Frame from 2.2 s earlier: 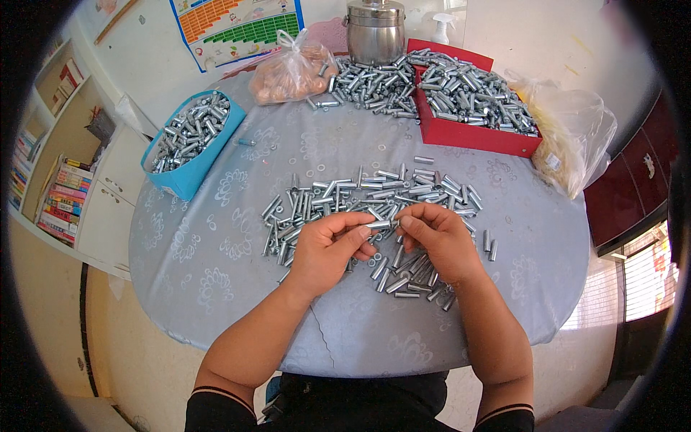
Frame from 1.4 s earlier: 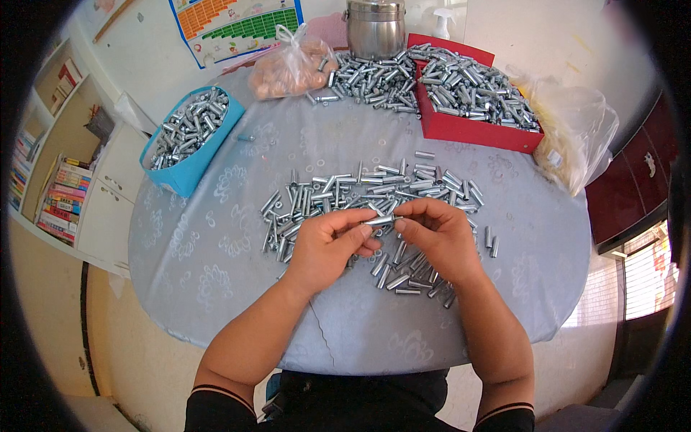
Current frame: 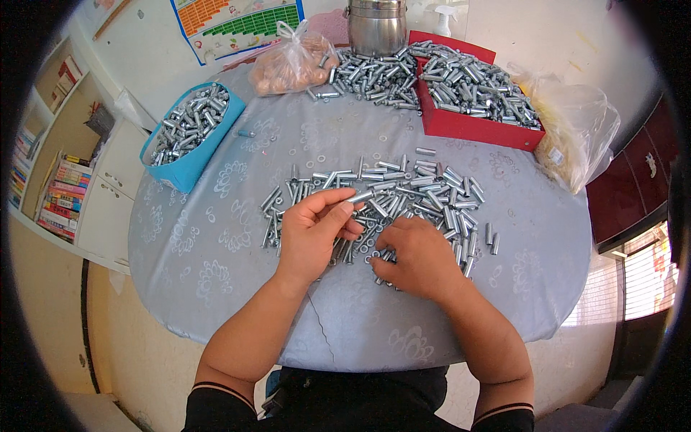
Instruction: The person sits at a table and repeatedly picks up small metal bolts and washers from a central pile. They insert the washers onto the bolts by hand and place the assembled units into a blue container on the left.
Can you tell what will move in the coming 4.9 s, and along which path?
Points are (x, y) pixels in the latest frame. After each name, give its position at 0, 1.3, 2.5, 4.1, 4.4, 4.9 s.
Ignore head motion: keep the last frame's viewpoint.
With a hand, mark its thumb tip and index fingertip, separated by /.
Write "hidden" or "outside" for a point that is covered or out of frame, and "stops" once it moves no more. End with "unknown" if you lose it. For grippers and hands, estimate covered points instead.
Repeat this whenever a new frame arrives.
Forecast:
silver sleeved expansion bolt: (360, 198) (371, 207) (381, 216) stops
small metal nut: hidden (404, 201) (399, 216) stops
left hand: (347, 205)/(353, 192) (358, 213)/(364, 200) (364, 220)/(374, 209) unknown
right hand: (382, 259)/(388, 251) (406, 210)/(409, 201) (401, 211)/(399, 212) (396, 215)/(395, 216) stops

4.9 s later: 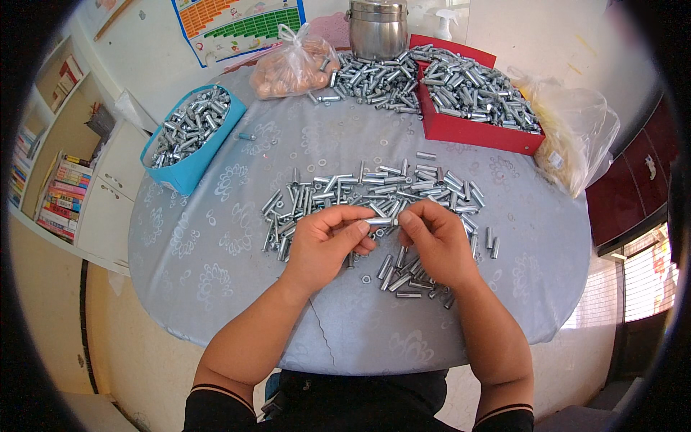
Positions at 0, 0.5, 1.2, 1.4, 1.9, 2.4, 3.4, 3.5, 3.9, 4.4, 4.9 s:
thin threaded metal bolt: hidden hidden hidden hidden hidden hidden hidden (366, 247) (365, 223) stops
silver metal bolt sleeve: hidden hidden hidden hidden hidden hidden hidden hidden (404, 220) (408, 210) (389, 219)
left hand: (363, 224)/(371, 212) (363, 226)/(369, 213) (366, 221)/(372, 210) (365, 225)/(370, 214) (338, 207)/(338, 186) (338, 202)/(340, 186) (361, 258)/(353, 249) (359, 252)/(353, 245) (356, 229)/(353, 224) (357, 230)/(355, 224) (365, 234)/(368, 220)
right hand: (399, 224)/(398, 221) (397, 226)/(396, 219) (399, 223)/(398, 215) (398, 224)/(397, 215) (399, 257)/(398, 247) (431, 196)/(421, 177) (420, 214)/(424, 214) (412, 226)/(422, 222) (410, 226)/(406, 210) (417, 214)/(414, 198) (406, 223)/(401, 211)

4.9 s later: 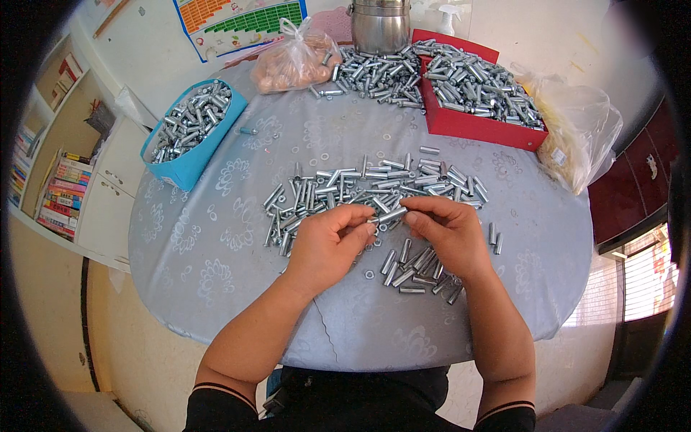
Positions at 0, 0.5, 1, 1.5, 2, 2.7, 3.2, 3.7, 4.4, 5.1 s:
thin threaded metal bolt: (374, 220) (362, 221) (360, 214) (416, 221) (420, 233) (402, 217) (404, 220) (406, 221) (413, 227) (408, 218)
silver metal bolt sleeve: (393, 214) (381, 220) (377, 213) (395, 216) (402, 231) (383, 219) (385, 221) (387, 222) (397, 229) (391, 221)
small metal washer: hidden hidden hidden hidden hidden hidden hidden (426, 236) (416, 227) (422, 219)
left hand: (368, 229)/(371, 215) (374, 231)/(377, 207) (366, 223)/(372, 205) (384, 225)/(392, 209) (391, 238)/(398, 223) (374, 224)/(379, 210) (375, 227)/(381, 212) (376, 229)/(382, 213) (383, 235)/(390, 221) (377, 229)/(387, 213)
right hand: (410, 217)/(405, 206) (402, 224)/(397, 216) (401, 223)/(397, 213) (435, 229)/(433, 226) (427, 255)/(432, 242) (450, 267)/(448, 259) (428, 264)/(425, 254) (430, 241)/(428, 239) (423, 233)/(424, 228) (426, 232)/(427, 222)

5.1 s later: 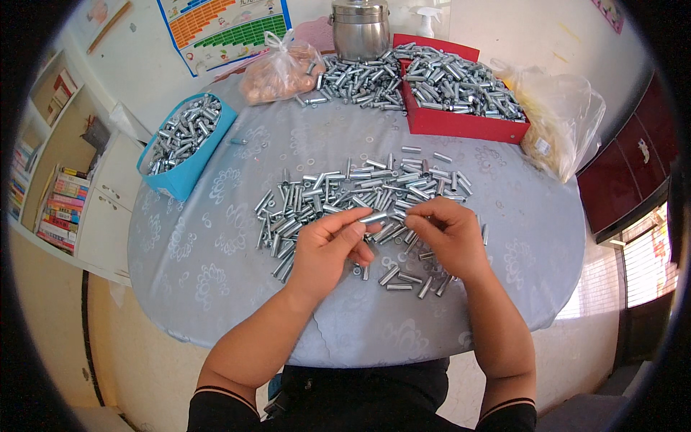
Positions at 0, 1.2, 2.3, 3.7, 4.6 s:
thin threaded metal bolt: (390, 214) (396, 219) (347, 190) (368, 207) (379, 217)
silver metal bolt sleeve: (374, 218) (379, 223) (329, 194) (351, 209) (362, 218)
small metal nut: hidden hidden hidden (382, 199) (382, 216)
left hand: (361, 226)/(370, 211) (363, 230)/(373, 215) (314, 199)/(323, 187) (335, 215)/(345, 203) (347, 223)/(356, 211)
right hand: (409, 227)/(410, 217) (405, 221)/(404, 215) (373, 227)/(375, 220) (388, 205)/(384, 192) (386, 214)/(383, 218)

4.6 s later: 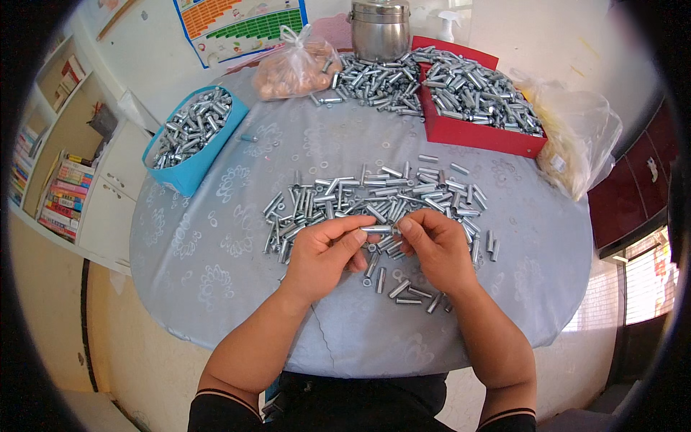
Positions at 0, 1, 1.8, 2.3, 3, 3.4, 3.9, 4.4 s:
left hand: (361, 233)/(371, 220) (361, 232)/(373, 221) (362, 233)/(373, 221) (365, 238)/(374, 222) (364, 237)/(374, 232) (352, 223)/(359, 216) stops
right hand: (401, 227)/(397, 229) (402, 237)/(404, 234) (399, 233)/(400, 222) (399, 238)/(399, 232) (398, 240)/(394, 226) (403, 259)/(401, 256) (450, 192)/(442, 161) (478, 181)/(464, 181)

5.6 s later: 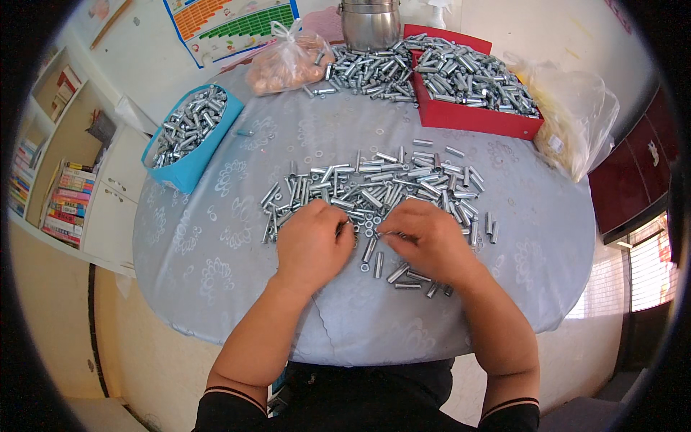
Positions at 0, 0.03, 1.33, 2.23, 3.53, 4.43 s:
thin threaded metal bolt: hidden hidden (356, 208) (357, 209) (357, 216) (397, 217)
left hand: (348, 227)/(339, 223) (347, 224)/(339, 221) (336, 204)/(336, 194) (360, 219)/(365, 200) (359, 221)/(366, 208) (358, 218)/(365, 207)
right hand: (392, 233)/(392, 226) (388, 238)/(388, 230) (392, 219)/(398, 204) (395, 219)/(394, 209) (397, 225)/(398, 217) (390, 223)/(394, 203)

